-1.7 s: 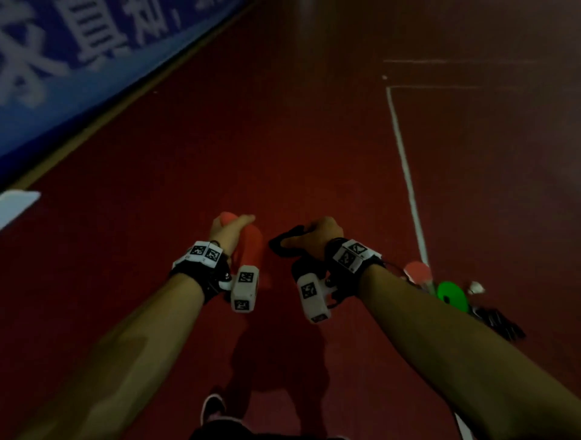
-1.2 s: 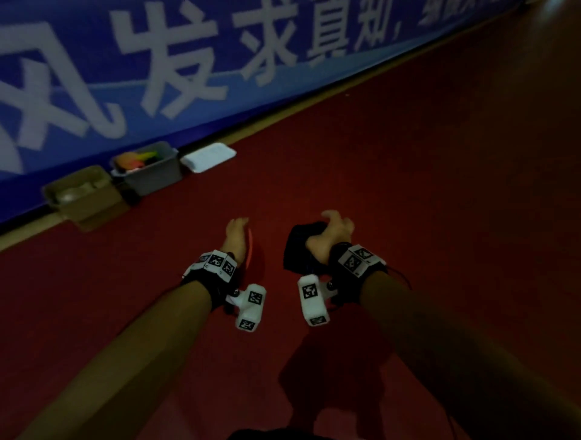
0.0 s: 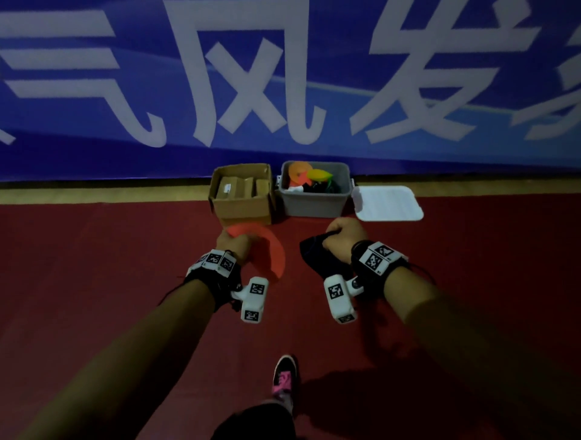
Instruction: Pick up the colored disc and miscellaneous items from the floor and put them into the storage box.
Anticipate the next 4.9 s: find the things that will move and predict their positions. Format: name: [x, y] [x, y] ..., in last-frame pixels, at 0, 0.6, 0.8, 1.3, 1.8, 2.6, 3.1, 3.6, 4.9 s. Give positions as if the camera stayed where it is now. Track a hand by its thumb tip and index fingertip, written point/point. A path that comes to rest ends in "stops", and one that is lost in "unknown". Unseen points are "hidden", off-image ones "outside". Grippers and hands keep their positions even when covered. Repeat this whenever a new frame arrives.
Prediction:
red flat disc: [260, 249] [303, 128] [309, 112] [309, 103] [319, 105] hidden hidden hidden hidden
black fabric sleeve: [319, 254] [334, 150] [339, 131] [337, 111] [329, 108] hidden hidden hidden hidden
left hand: [266, 238]/[252, 236] [300, 125]/[294, 123] [308, 113]/[305, 117] [312, 110]/[310, 105] [322, 101]/[327, 101] [460, 173]/[458, 176] [529, 416]/[523, 415] outside unknown
right hand: [328, 243]/[324, 240] [338, 133]/[340, 133] [344, 117]/[348, 114] [336, 98]/[340, 96] [348, 93]/[350, 94] [473, 198]/[467, 191] outside unknown

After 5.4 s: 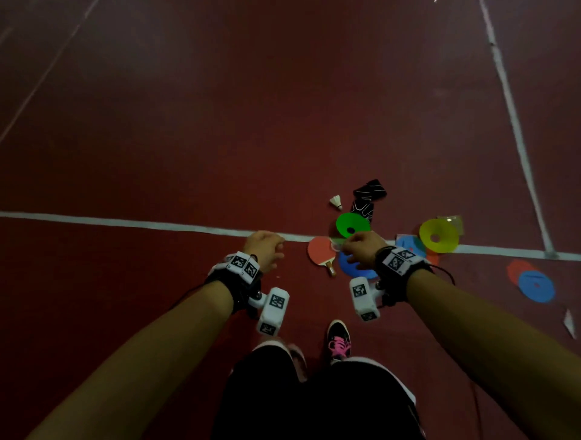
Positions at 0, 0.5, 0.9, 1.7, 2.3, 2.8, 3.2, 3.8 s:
red and black table tennis paddle: [321, 251] [321, 251] [322, 251] [336, 230] [340, 220] [343, 216] [407, 171] outside
blue saucer cone: [351, 265] [351, 265] [351, 265] [351, 265] [357, 258] [357, 238] [443, 223] outside
left hand: [283, 237]/[283, 237] [308, 213]/[311, 213] [318, 229]/[319, 228] [331, 211]/[321, 204] [338, 219]/[330, 211] [344, 214]/[334, 206] [414, 162]/[398, 150] outside
right hand: [343, 248]/[344, 251] [340, 249]/[338, 245] [321, 258]/[326, 253] [333, 244]/[335, 240] [342, 263]/[350, 256] [358, 238]/[359, 233] [443, 219]/[460, 217] outside

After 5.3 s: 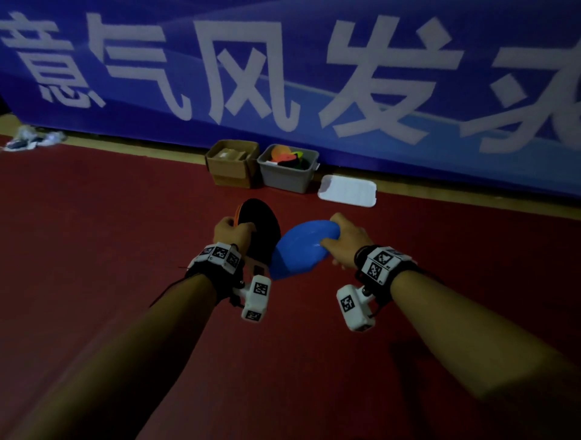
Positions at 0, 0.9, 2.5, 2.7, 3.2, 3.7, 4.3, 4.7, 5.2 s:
red and black table tennis paddle: [259, 231] [265, 120] [287, 135] [287, 135] hidden hidden hidden hidden hidden
blue saucer cone: [303, 247] [285, 133] [304, 153] stops
left hand: [252, 227]/[246, 229] [271, 87]/[270, 87] [258, 80]/[259, 82] [234, 79]/[235, 80] [144, 114]/[146, 113] [59, 204]/[58, 196] outside outside unknown
right hand: [322, 241]/[325, 231] [295, 92]/[297, 93] [276, 88]/[275, 88] [248, 86]/[247, 86] [155, 113]/[154, 111] [62, 199]/[61, 198] outside outside unknown

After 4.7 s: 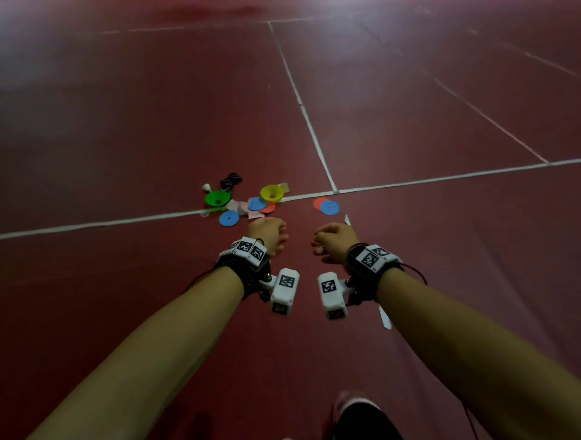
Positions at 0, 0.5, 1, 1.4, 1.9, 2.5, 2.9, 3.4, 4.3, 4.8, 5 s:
red flat disc: [320, 203] [320, 203] [320, 203] [320, 203] [320, 203] [324, 198] [334, 147] [407, 70] [388, 156] outside hidden
blue flat disc: [330, 208] [330, 208] [330, 208] [330, 208] [330, 208] [328, 206] [352, 157] [416, 81] [330, 209] outside hidden
left hand: [280, 225]/[285, 223] [300, 135]/[301, 129] [316, 108]/[316, 105] [322, 122]/[320, 121] [320, 186]/[312, 187] [321, 199]/[320, 199] [332, 147]/[334, 146] [405, 68]/[406, 66] [385, 145]/[394, 138] outside unknown
right hand: [319, 238]/[315, 237] [323, 137]/[322, 135] [329, 107]/[333, 108] [337, 122]/[346, 127] [328, 189]/[339, 191] [330, 205]/[335, 206] [353, 154]/[358, 157] [422, 77]/[428, 77] [316, 184]/[322, 195] outside unknown

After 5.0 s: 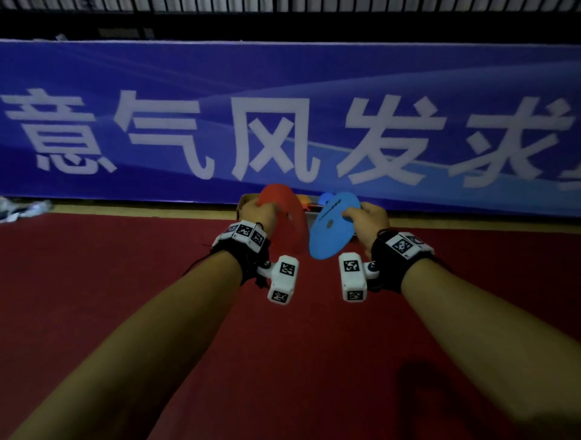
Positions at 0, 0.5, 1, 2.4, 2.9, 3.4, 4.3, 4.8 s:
red flat disc: [283, 218] [315, 170] [305, 154] [305, 214] [305, 214] hidden hidden hidden
blue flat disc: [332, 225] [343, 174] [329, 158] [319, 214] [319, 214] hidden hidden hidden
left hand: [282, 206]/[280, 210] [313, 160]/[312, 162] [301, 150]/[305, 148] [307, 144]/[304, 146] [280, 140]/[282, 139] [262, 185]/[263, 183] outside unknown
right hand: [344, 213]/[343, 213] [350, 164]/[350, 164] [333, 154]/[337, 150] [328, 151]/[331, 153] [290, 141]/[291, 139] [260, 177]/[263, 173] outside unknown

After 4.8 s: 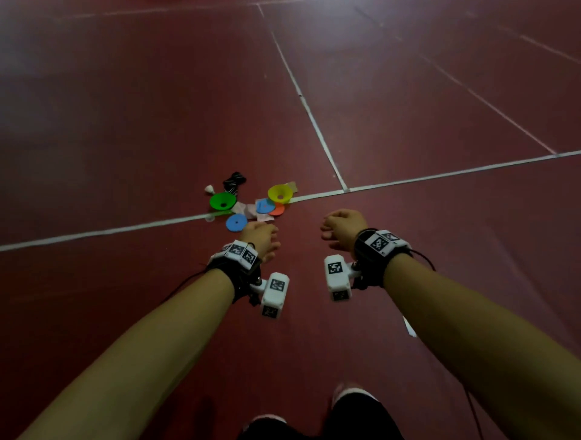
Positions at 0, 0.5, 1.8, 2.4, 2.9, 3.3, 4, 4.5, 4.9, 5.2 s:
yellow saucer cone: [281, 193] [281, 193] [281, 193] [280, 193] [259, 186] [264, 182] [257, 185] [252, 190] [248, 187] [252, 179]
tan folded fabric band: [291, 187] [291, 187] [291, 187] [291, 187] hidden hidden [283, 196] [266, 204] [267, 199] [273, 182]
left hand: [272, 228]/[277, 230] [273, 141]/[273, 141] [261, 116]/[260, 118] [260, 175]/[261, 174] [258, 171]/[247, 174] [259, 174]/[249, 173] [252, 177]/[250, 172] [249, 182]/[245, 177] [248, 177]/[244, 176] [250, 170]/[247, 167]
right hand: [328, 223]/[326, 222] [310, 134]/[309, 131] [286, 116]/[285, 116] [284, 183]/[286, 186] [272, 178]/[271, 174] [271, 179]/[269, 178] [280, 192]/[285, 191] [268, 203]/[269, 202] [267, 194]/[268, 194] [275, 178]/[269, 175]

